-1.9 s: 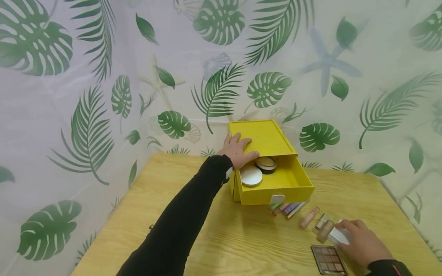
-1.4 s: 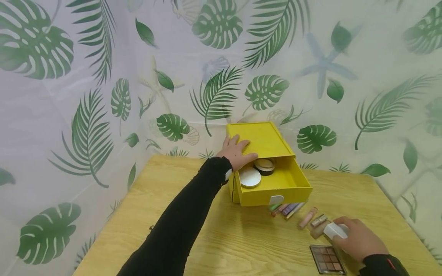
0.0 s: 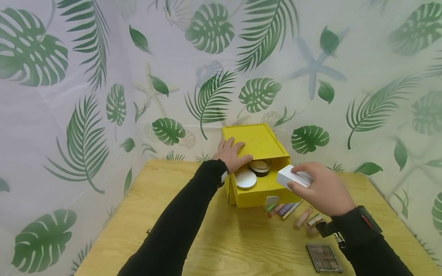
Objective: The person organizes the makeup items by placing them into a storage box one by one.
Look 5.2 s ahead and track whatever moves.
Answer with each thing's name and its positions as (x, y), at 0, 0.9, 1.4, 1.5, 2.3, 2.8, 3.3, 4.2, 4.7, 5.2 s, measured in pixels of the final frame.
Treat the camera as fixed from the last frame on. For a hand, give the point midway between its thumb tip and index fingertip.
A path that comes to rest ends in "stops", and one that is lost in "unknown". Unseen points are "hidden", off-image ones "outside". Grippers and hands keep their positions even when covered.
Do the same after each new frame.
white square compact case: (292, 178) (271, 183) (261, 176) (260, 177) (268, 181) (273, 170) (273, 170) (273, 170) hidden hidden
yellow drawer with powder compacts: (268, 191) (268, 191) (268, 191) (268, 191) (268, 191) (268, 191) (270, 190) (258, 173) (255, 168) (256, 168)
right hand: (291, 175) (274, 178) (269, 175) (269, 176) (276, 169) (282, 187) (273, 193) (264, 176) (262, 169) (262, 168)

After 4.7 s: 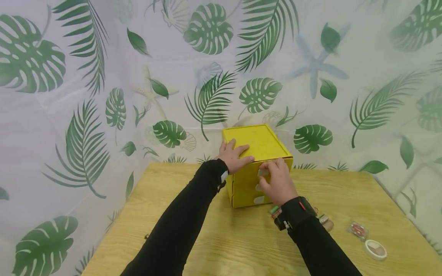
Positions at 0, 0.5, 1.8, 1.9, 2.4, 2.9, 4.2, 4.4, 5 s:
yellow drawer with white handle: (251, 198) (251, 198) (254, 193) (254, 194) (259, 191) (264, 195) stops
right hand: (264, 171) (264, 169) (264, 185) (264, 186) (266, 192) (268, 200) (275, 214) (288, 220) (322, 238)

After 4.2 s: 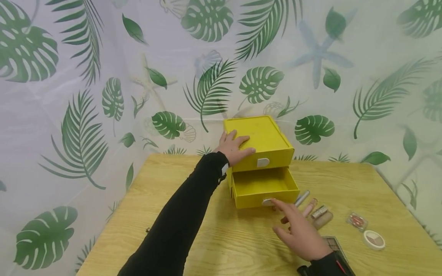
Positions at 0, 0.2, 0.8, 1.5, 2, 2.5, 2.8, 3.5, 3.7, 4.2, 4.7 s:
dark rectangular eyeshadow palette: (334, 246) (334, 246) (334, 246) (316, 246) (298, 245) (279, 222) (270, 205) (254, 192) (252, 190) (244, 190) (241, 187)
right hand: (275, 206) (287, 212) (321, 230) (312, 237) (293, 235) (276, 214) (268, 200) (255, 189) (253, 187) (247, 186) (245, 188)

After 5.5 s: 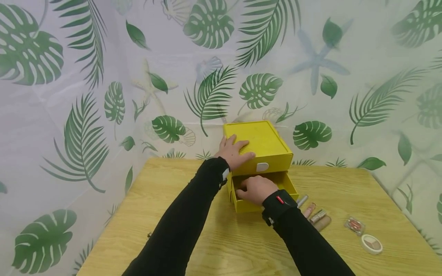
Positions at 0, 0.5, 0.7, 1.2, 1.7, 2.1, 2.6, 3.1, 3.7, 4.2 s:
small clear square makeup case: (355, 225) (355, 225) (355, 225) (355, 225) (355, 225) (355, 225) (352, 225) (350, 224) (346, 225) (339, 226)
right hand: (246, 191) (247, 189) (247, 188) (248, 182) (265, 202) (283, 217) (333, 213) (341, 222) (342, 220) (335, 221)

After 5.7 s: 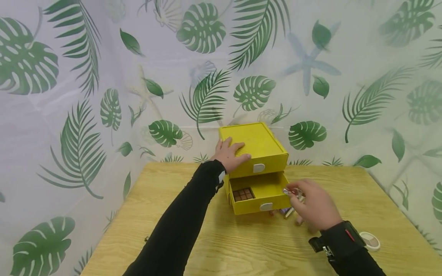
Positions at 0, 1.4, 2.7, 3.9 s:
small clear square makeup case: (294, 192) (265, 192) (258, 192) (261, 193)
right hand: (290, 187) (266, 187) (257, 187) (282, 190)

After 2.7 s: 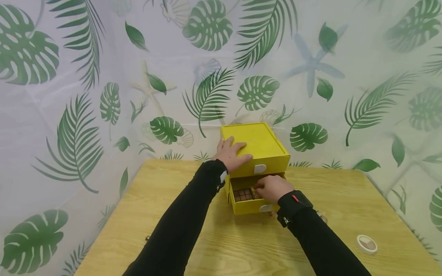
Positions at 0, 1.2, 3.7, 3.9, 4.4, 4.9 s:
white oval eyeshadow compact: (367, 244) (367, 244) (346, 245) (338, 242) (318, 218) (300, 196)
right hand: (258, 187) (283, 191) (337, 238) (329, 233) (313, 209) (297, 190)

